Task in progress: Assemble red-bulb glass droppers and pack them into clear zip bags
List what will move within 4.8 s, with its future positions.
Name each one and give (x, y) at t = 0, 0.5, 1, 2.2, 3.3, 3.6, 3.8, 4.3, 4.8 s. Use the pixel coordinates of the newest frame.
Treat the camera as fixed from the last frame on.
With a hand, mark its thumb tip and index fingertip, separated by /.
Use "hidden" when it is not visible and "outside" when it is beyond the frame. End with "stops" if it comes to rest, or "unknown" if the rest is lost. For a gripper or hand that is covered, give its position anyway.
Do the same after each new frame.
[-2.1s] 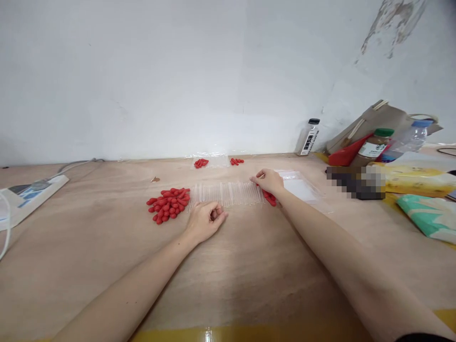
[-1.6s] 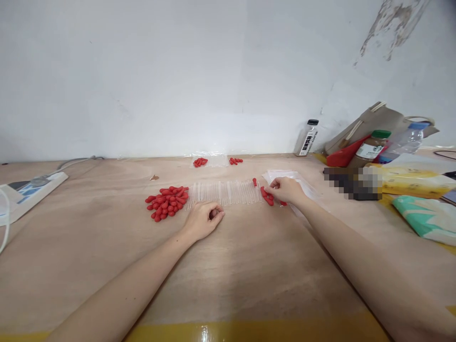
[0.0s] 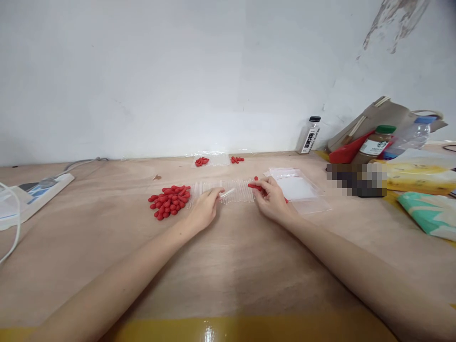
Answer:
red rubber bulb: (254, 186) (244, 204) (246, 206) (247, 212) (248, 211) (248, 213) (249, 208) (272, 168) (255, 175)
clear glass tube: (227, 193) (230, 205) (232, 206) (232, 212) (232, 211) (233, 213) (233, 212) (270, 187) (257, 190)
left hand: (218, 198)/(225, 193) (222, 211)/(232, 205) (227, 212)/(236, 207) (226, 216)/(238, 210) (229, 214)/(232, 211) (230, 216)/(233, 214) (231, 216)/(234, 213) (230, 214)/(232, 209) (229, 215)/(233, 215)
right hand: (255, 190)/(250, 186) (243, 209)/(237, 203) (242, 211)/(236, 209) (242, 216)/(237, 214) (243, 215)/(244, 214) (242, 216)/(244, 215) (243, 213)/(245, 212) (270, 157)/(266, 159) (250, 174)/(253, 174)

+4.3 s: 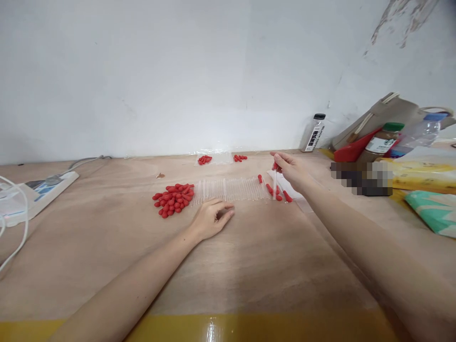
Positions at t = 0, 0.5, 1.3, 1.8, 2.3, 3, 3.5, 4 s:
red rubber bulb: (276, 166) (258, 173) (262, 179) stops
red rubber bulb: (269, 189) (271, 189) (273, 190) (279, 178) (266, 181) (248, 203) (249, 208) (249, 212)
clear glass tube: (274, 185) (261, 188) (265, 191) stops
clear glass tube: hidden hidden hidden hidden (230, 180) (234, 205) (236, 209) (236, 213)
left hand: (233, 212)/(235, 208) (233, 213)/(236, 213) (220, 200)/(218, 199) (229, 184)/(220, 183) (227, 184)/(225, 185) (228, 208)/(228, 209) (228, 212)/(232, 211) (230, 214)/(233, 216)
right hand: (274, 155)/(269, 157) (253, 173)/(256, 173) (268, 186)/(273, 190) (278, 177)/(279, 181) (258, 184)/(261, 186) (247, 207)/(239, 204) (244, 211)/(241, 211) (243, 216)/(242, 216)

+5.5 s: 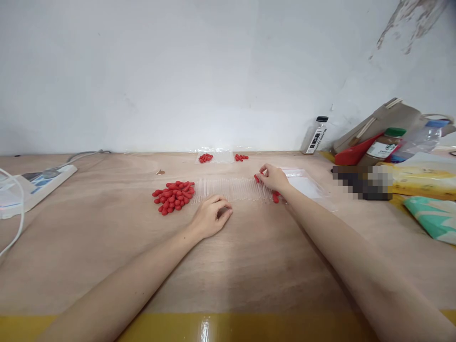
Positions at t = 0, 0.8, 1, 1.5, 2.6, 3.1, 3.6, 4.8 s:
red rubber bulb: (276, 199) (278, 194) (266, 191) (250, 201) (247, 202) (245, 204) (247, 205) (261, 176)
clear glass tube: hidden hidden hidden hidden (233, 203) (233, 205) (234, 206) (257, 195)
left hand: (230, 211)/(232, 211) (225, 195)/(221, 196) (229, 186)/(226, 186) (231, 187)/(225, 187) (225, 206)/(230, 202) (225, 207)/(231, 204) (223, 210)/(234, 207) (229, 207)/(233, 197)
right hand: (259, 175)/(260, 174) (276, 197)/(283, 200) (265, 194)/(271, 198) (250, 204)/(256, 206) (248, 205)/(243, 204) (245, 207)/(240, 205) (245, 207)/(241, 209) (260, 171)/(257, 170)

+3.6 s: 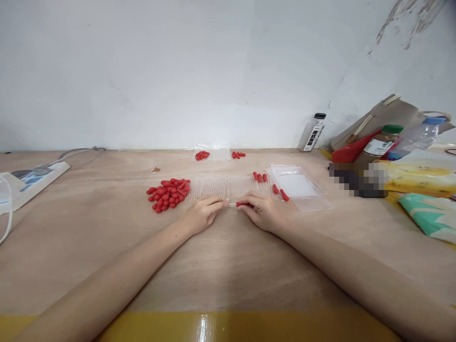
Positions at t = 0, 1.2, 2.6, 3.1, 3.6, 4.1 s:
red rubber bulb: (242, 203) (257, 174) hidden hidden hidden hidden
red rubber bulb: (275, 189) hidden (275, 187) (264, 184) (249, 188) (242, 199)
clear glass tube: (230, 204) (253, 193) hidden hidden hidden hidden
clear glass tube: hidden hidden hidden hidden (226, 180) (228, 201)
left hand: (219, 208)/(230, 205) (224, 205)/(229, 195) (224, 194)/(220, 194) (226, 184)/(222, 183) (222, 184)/(219, 186) (216, 203)/(225, 201)
right hand: (241, 205)/(236, 207) (256, 168)/(254, 167) (275, 188)/(282, 192) (264, 187)/(266, 185) (246, 190)/(245, 193) (240, 204)/(235, 202)

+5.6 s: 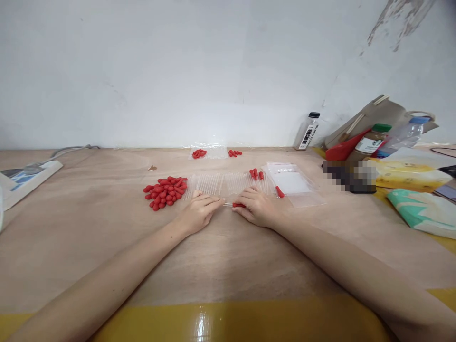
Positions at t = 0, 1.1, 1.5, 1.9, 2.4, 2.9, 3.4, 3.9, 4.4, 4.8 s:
red rubber bulb: (239, 204) (268, 166) (263, 169) (261, 175) stops
red rubber bulb: (280, 192) (280, 192) (280, 192) (280, 192) (280, 192) (278, 193) (225, 194) (219, 198) (217, 199) (216, 196)
clear glass tube: (227, 204) (268, 182) (266, 185) stops
left hand: (214, 205)/(227, 203) (223, 206)/(226, 198) (223, 207)/(226, 202) (223, 207)/(225, 204) (218, 204)/(216, 204) (218, 204)/(217, 204) (227, 207)/(225, 192) (223, 202)/(225, 198) (220, 199)/(223, 198) (220, 198)/(221, 197)
right hand: (234, 208)/(235, 207) (263, 159)/(261, 161) (258, 167)/(261, 166) (274, 186)/(278, 187) (276, 174)/(277, 183) (276, 195)/(283, 193) (219, 193)/(227, 199) (244, 182)/(245, 185) (238, 196)/(239, 193) (243, 186)/(235, 188)

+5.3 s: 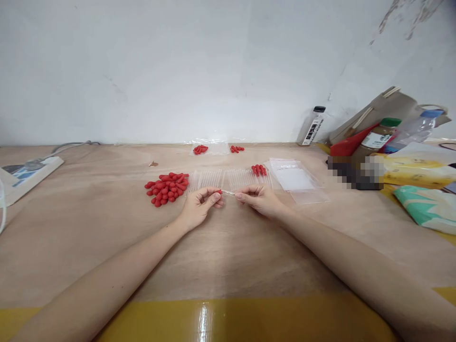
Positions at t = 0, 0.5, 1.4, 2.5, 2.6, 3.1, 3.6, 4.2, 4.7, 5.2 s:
red rubber bulb: (216, 193) (218, 200) (223, 207) (271, 170) stops
red rubber bulb: hidden hidden hidden hidden hidden hidden (189, 174) (218, 192) (218, 192) (220, 200)
clear glass tube: (229, 193) (233, 198) (231, 206) (275, 184) (275, 183) hidden hidden hidden hidden hidden
clear glass tube: hidden hidden hidden hidden hidden hidden hidden (236, 190) (232, 193) (233, 199)
left hand: (222, 195)/(222, 194) (223, 201)/(225, 200) (225, 211)/(228, 206) (217, 201)/(218, 202) (214, 198)/(214, 195) (188, 185)/(182, 181) (194, 176)/(194, 175) (222, 195)/(217, 193) (224, 196)/(224, 193) (226, 202)/(227, 201)
right hand: (236, 196)/(237, 199) (238, 200)/(239, 203) (234, 203)/(238, 212) (273, 176)/(274, 178) (273, 178)/(274, 181) (270, 178)/(274, 184) (254, 183)/(254, 185) (245, 193)/(242, 194) (240, 198)/(237, 198) (240, 198)/(238, 201)

